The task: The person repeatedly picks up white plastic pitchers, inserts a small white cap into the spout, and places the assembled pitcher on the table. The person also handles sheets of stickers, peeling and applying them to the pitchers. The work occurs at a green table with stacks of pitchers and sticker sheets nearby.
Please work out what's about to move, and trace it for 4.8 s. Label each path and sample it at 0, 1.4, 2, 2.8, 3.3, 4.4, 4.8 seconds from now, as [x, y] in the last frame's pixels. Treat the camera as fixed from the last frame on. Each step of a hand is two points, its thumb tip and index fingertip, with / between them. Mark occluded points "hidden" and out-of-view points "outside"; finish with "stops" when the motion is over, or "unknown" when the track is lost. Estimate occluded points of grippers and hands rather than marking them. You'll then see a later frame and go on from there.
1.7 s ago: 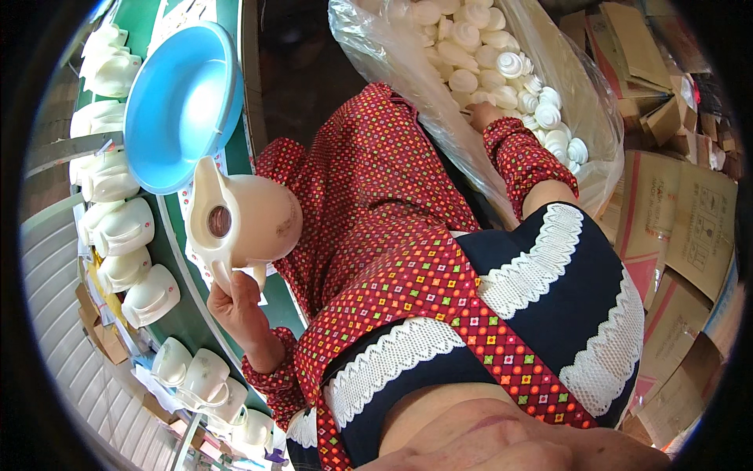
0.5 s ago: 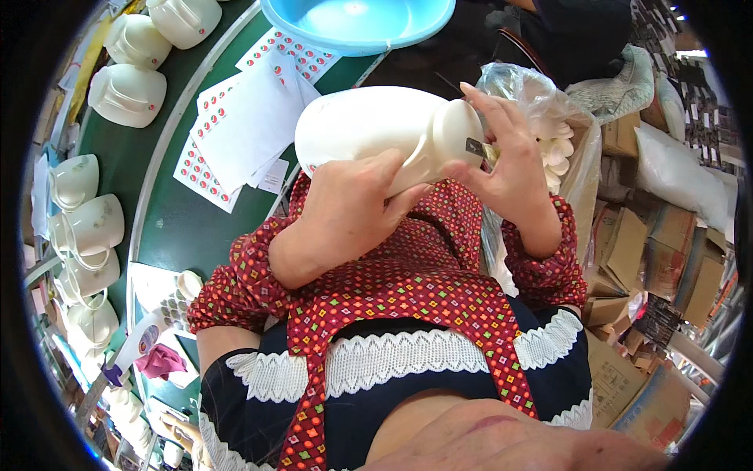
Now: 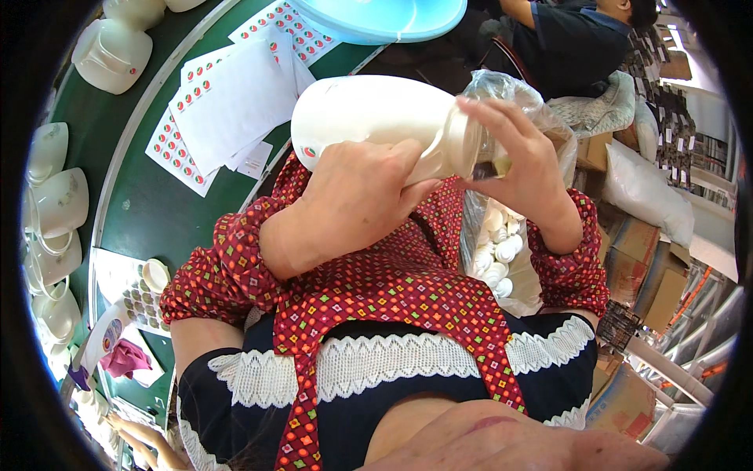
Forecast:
white plastic pitcher: [371, 121] [366, 110] [330, 133] hidden [130, 48] stops
round white cap: [464, 138] [446, 112] [372, 80] hidden hidden hidden hidden
small scraper blade: [489, 170] [460, 142] [362, 83] [293, 79] [268, 79] [239, 79] [309, 90]
red and green logo sticker: hidden hidden hidden [207, 88] [207, 88] [211, 95] [275, 110]
left hand: [425, 185]/[405, 165] [409, 161]/[403, 129] [358, 152]/[335, 139] unknown
right hand: [463, 182]/[461, 104] [424, 156]/[445, 70] [336, 103]/[347, 37] [345, 135]/[339, 133] [274, 79]/[277, 74] [226, 89]/[246, 72] [294, 101]/[318, 91]

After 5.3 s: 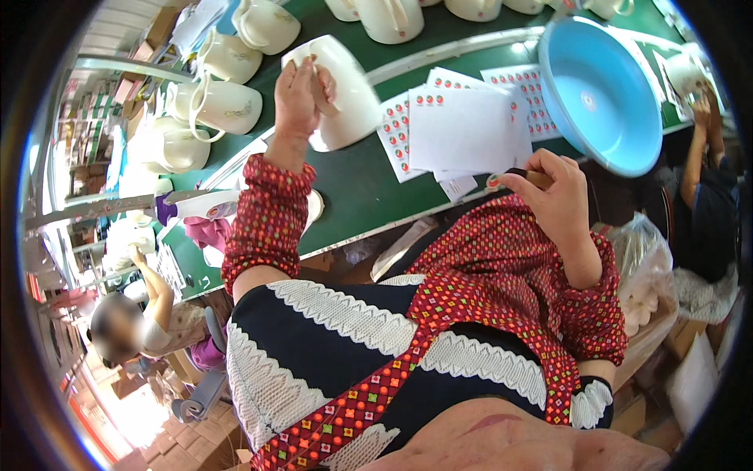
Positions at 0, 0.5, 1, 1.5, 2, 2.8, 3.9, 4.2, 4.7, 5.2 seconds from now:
white plastic pitcher: [337, 94] [529, 201] [523, 196] [530, 202] [547, 197] [574, 208] stops
round white cap: hidden hidden hidden hidden hidden [603, 273] [597, 247] [595, 240] [596, 245] [595, 236]
small scraper blade: [525, 175] [542, 221] [535, 209] [529, 213] [577, 320] [624, 297] [611, 267] [607, 257] stops
red and green logo sticker: [493, 183] [522, 228] [512, 226] [510, 227] hidden hidden hidden hidden hidden hidden
left hand: [308, 59]/[318, 61] [534, 136]/[543, 139] [538, 137]/[543, 139] [510, 130]/[523, 133] [508, 167]/[497, 176] [528, 220]/[551, 168] [556, 253]/[582, 215] [556, 251]/[582, 212] [556, 252]/[582, 213] [554, 244]/[576, 207]
right hand: [501, 180]/[531, 179] [519, 225]/[542, 224] [510, 221]/[543, 217] [499, 242]/[537, 211] [572, 319]/[582, 318] [620, 277]/[623, 259] [578, 275]/[622, 212] [573, 270]/[609, 217] [579, 265]/[620, 214] [575, 257]/[610, 209]

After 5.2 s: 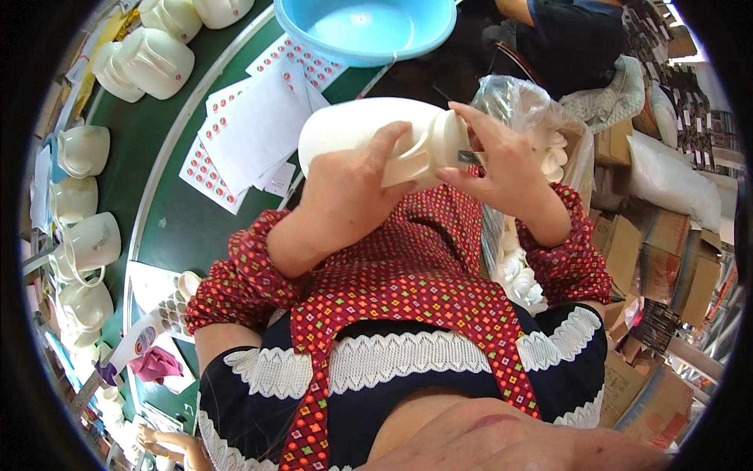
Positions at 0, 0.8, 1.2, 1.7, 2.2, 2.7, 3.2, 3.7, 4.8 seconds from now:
white plastic pitcher: [374, 142] [375, 139] [371, 135] [191, 172] [123, 112] [129, 102] stops
round white cap: [451, 142] [439, 126] [416, 106] [156, 128] [94, 106] hidden hidden hidden [104, 92]
small scraper blade: [472, 158] [447, 143] [426, 102] [349, 107] [317, 115] [262, 109] [263, 111] [262, 113] [315, 138]
red and green logo sticker: hidden hidden hidden hidden [207, 129] [207, 129] [207, 129] [209, 131] [244, 162]
left hand: [407, 182]/[404, 129] [393, 174]/[390, 151] [408, 181]/[396, 153] [189, 184]/[199, 177] [118, 118]/[128, 118] [289, 157]/[272, 124] [298, 157]/[279, 123] [299, 159]/[283, 130] [79, 153]/[87, 157]
right hand: [442, 179]/[450, 104] [424, 179]/[406, 100] [403, 116]/[409, 70] [345, 123]/[353, 99] [329, 113]/[323, 108] [261, 107]/[265, 100] [262, 109]/[266, 102] [252, 123]/[261, 108] [311, 145]/[326, 141]

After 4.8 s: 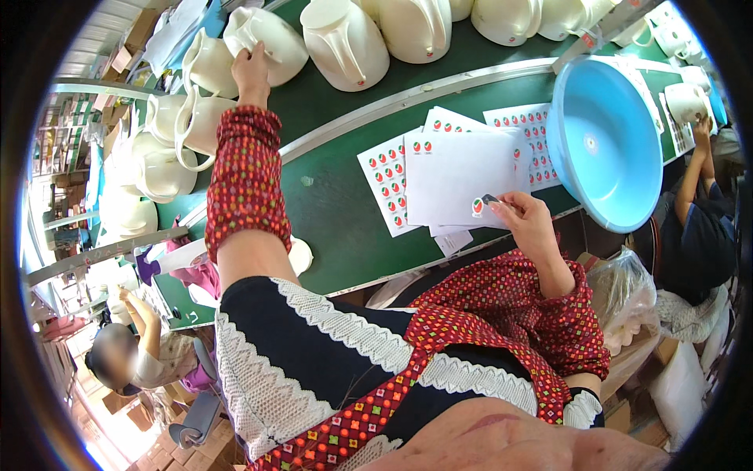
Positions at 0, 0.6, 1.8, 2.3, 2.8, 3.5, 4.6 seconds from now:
white plastic pitcher: [269, 46] [440, 238] [489, 237] [490, 227] [513, 221] [522, 229] [531, 246]
round white cap: hidden hidden hidden hidden hidden [559, 313] [574, 268]
small scraper blade: [494, 200] [487, 249] [515, 226] [503, 208] hidden hidden hidden
red and green logo sticker: [478, 206] [470, 311] [506, 282] [501, 268] hidden hidden hidden
left hand: [252, 47]/[255, 57] [425, 153]/[442, 148] [496, 163]/[503, 164] [479, 161]/[487, 155] [474, 191]/[458, 204] [479, 235]/[472, 223] [535, 297]/[517, 282]
right hand: [491, 205]/[498, 206] [474, 253]/[495, 243] [477, 240]/[518, 222] [458, 253]/[506, 211] [584, 313]/[578, 311] [554, 302]/[556, 306] [562, 280]/[590, 240]

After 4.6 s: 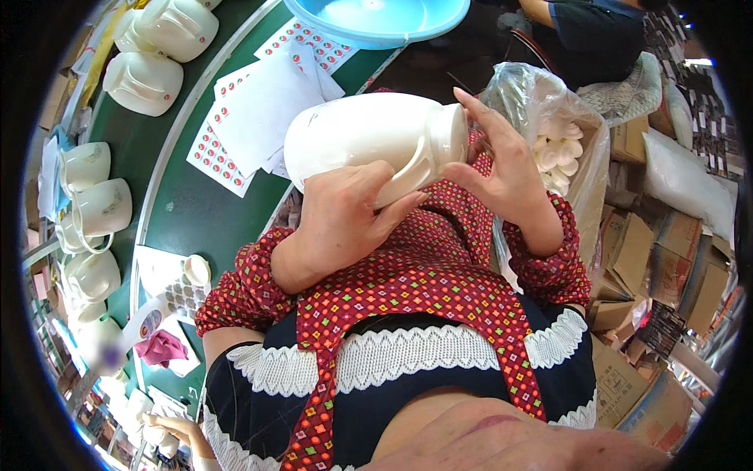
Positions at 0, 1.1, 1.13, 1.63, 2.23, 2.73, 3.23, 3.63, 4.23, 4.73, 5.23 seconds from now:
white plastic pitcher: [367, 144] [370, 138] [369, 138] [357, 129] [301, 156] [91, 134] [112, 101] stops
round white cap: [454, 137] [433, 143] [433, 141] [412, 134] [252, 124] [69, 125] hidden hidden hidden hidden hidden
small scraper blade: hidden hidden hidden hidden [342, 86] [364, 139] [299, 94] [263, 94] [260, 97] [255, 101] [319, 103]
red and green logo sticker: hidden hidden hidden hidden [194, 127] [194, 127] [194, 127] [194, 127] [194, 127] [196, 132] [254, 143]
left hand: [418, 199]/[385, 194] [423, 195]/[391, 185] [422, 195]/[389, 186] [390, 168]/[387, 137] [271, 180]/[276, 182] [84, 141]/[94, 139] [101, 119]/[100, 130] [292, 160]/[269, 128] [298, 161]/[273, 126] [291, 160]/[270, 126] [98, 223]/[101, 231]
right hand: [445, 159]/[458, 94] [451, 165]/[453, 91] [449, 162]/[452, 92] [435, 155]/[415, 80] [316, 121]/[314, 52] [374, 137]/[372, 132] [305, 92]/[309, 89] [263, 93]/[266, 85] [258, 98]/[264, 89] [245, 116]/[258, 96] [307, 114]/[328, 105]

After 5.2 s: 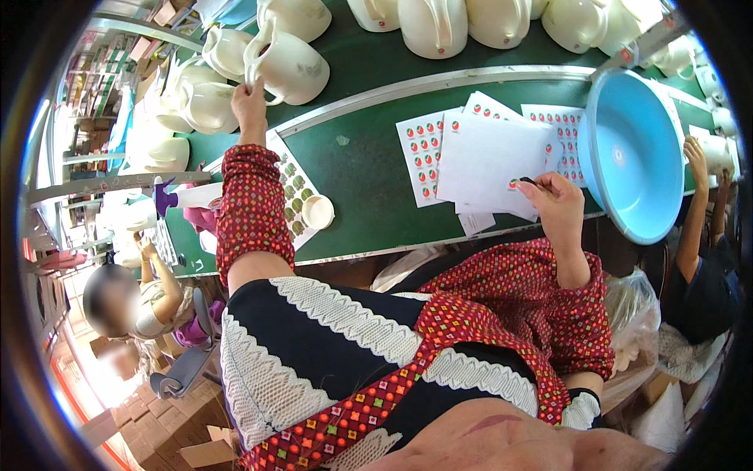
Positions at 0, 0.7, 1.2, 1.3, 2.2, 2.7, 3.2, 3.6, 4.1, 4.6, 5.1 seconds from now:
white plastic pitcher: [291, 68] [505, 214] [506, 216] [505, 217] [503, 220] [519, 203] [527, 202] [534, 211] [539, 219] [547, 225] [548, 225]
round white cap: hidden hidden hidden hidden hidden hidden hidden [611, 309] [582, 261] [589, 269] [590, 271]
small scraper blade: [533, 184] [535, 246] [525, 249] [526, 248] [525, 266] hidden hidden hidden [585, 289] [585, 307] [589, 302]
red and green logo sticker: [514, 185] [531, 255] [525, 251] [525, 250] [519, 264] hidden hidden hidden hidden [539, 230] [539, 230]
left hand: [269, 75]/[263, 82] [517, 145]/[527, 154] [528, 151]/[532, 154] [527, 150]/[532, 154] [517, 154]/[531, 161] [509, 200]/[501, 210] [523, 222]/[518, 205] [524, 238]/[532, 213] [535, 264]/[547, 240] [551, 276]/[558, 253] [552, 277]/[557, 256]
right hand: [523, 184]/[535, 189] [521, 247]/[537, 254] [511, 248]/[527, 261] [509, 248]/[527, 258] [503, 269]/[536, 247] [570, 318]/[579, 320] [563, 314]/[563, 313] [607, 321]/[616, 308] [570, 281]/[600, 236] [596, 294]/[584, 258] [581, 296]/[598, 251]

